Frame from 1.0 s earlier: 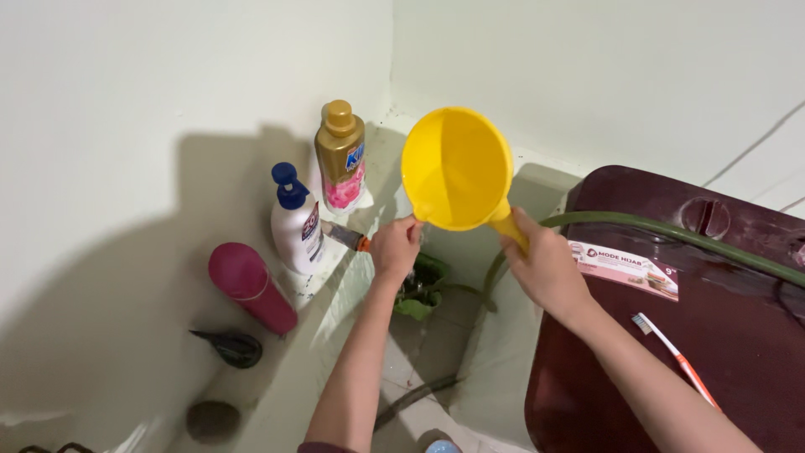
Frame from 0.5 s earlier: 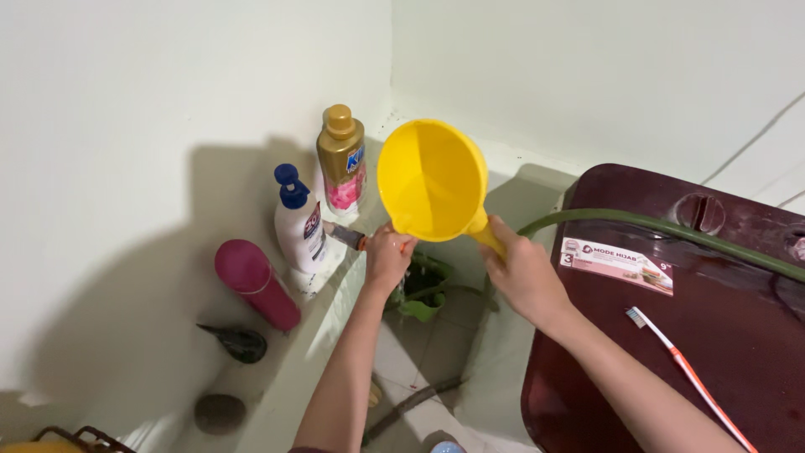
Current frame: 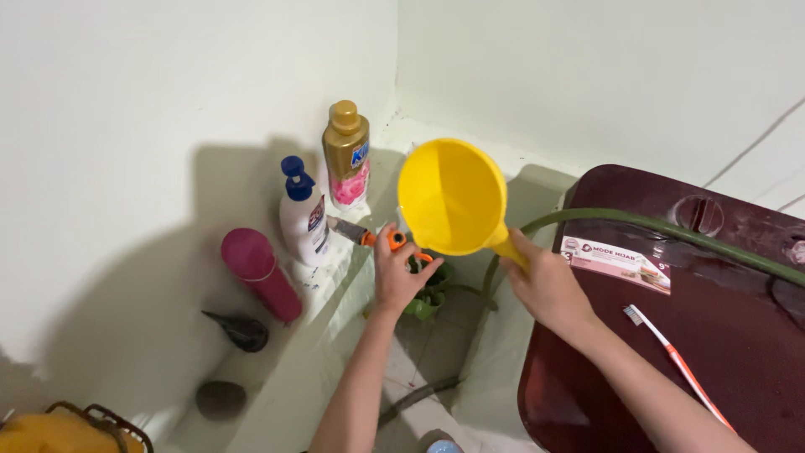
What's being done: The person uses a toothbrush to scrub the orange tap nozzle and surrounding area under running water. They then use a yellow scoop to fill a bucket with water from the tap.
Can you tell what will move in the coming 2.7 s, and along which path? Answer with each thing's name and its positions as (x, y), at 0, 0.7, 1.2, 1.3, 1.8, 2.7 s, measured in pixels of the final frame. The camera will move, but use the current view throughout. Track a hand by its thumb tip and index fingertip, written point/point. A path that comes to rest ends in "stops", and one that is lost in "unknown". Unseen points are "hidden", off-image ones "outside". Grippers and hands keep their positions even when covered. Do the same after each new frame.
yellow plastic water scoop: (455, 200) (446, 193) (418, 188) (414, 193) (532, 209) (728, 283)
left hand: (435, 261)/(417, 254) (424, 262)/(417, 252) (396, 258)/(394, 232) (403, 264)/(393, 236) (406, 283)/(382, 250) (429, 421)/(429, 412)
right hand: (506, 265)/(515, 228) (496, 260)/(505, 222) (473, 258)/(477, 220) (476, 269)/(476, 231) (597, 300)/(592, 264) (782, 412)/(803, 370)

